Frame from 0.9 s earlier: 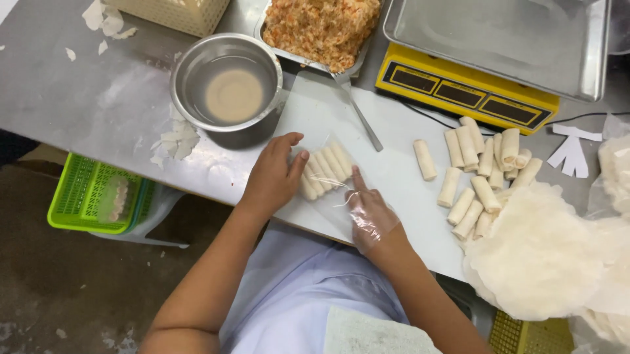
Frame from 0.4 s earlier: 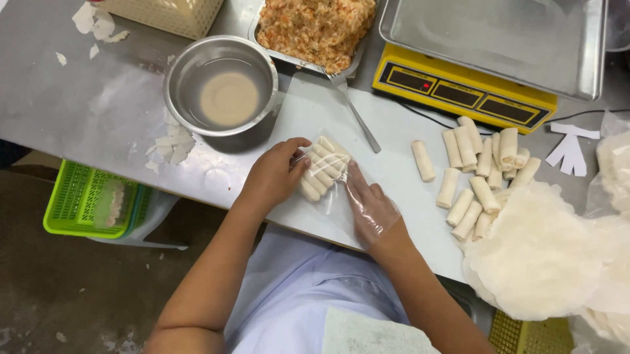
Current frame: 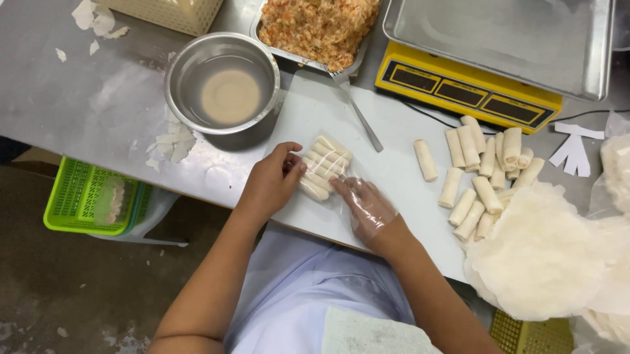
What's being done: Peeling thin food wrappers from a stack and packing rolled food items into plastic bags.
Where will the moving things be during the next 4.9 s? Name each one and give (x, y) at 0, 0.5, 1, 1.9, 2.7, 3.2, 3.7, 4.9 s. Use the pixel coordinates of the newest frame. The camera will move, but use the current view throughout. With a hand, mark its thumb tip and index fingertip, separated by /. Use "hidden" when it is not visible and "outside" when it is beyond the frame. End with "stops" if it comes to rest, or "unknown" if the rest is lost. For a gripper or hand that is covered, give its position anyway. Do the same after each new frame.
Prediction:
clear plastic bag of spring rolls: (331, 175) (334, 178) (334, 174) (335, 172) (334, 174) (338, 181) (336, 177) (316, 149)
white spring roll: (425, 159) (425, 159) (425, 159) (425, 159) (425, 159) (425, 159) (426, 160) (413, 193)
white spring roll: (450, 187) (450, 187) (450, 187) (450, 187) (450, 187) (450, 187) hidden (392, 224)
left hand: (302, 168)/(299, 152) (296, 179)/(294, 163) (288, 174)/(300, 168) (305, 155)/(305, 138) (313, 143)/(315, 137) (340, 194)/(350, 168) (325, 183)/(338, 168) (391, 215)/(392, 211)
right hand: (353, 209)/(332, 185) (350, 197)/(323, 181) (357, 196)/(339, 192) (362, 203)/(343, 177) (348, 204)/(334, 186) (368, 243)/(356, 222) (413, 178)/(417, 159) (423, 208)/(422, 200)

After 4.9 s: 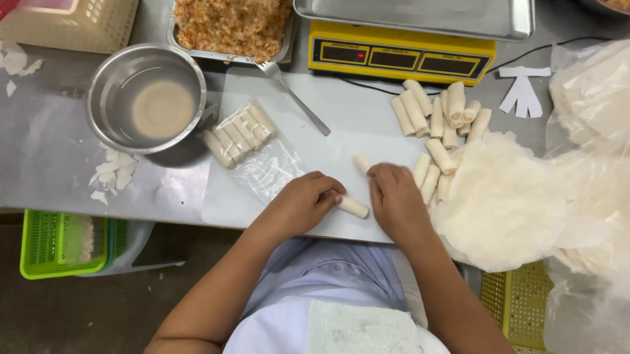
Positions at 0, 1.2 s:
white spring roll: (367, 169) (357, 194)
left hand: (340, 197)/(343, 192) (342, 175)/(334, 178)
right hand: (376, 182)/(373, 174) (363, 211)/(359, 199)

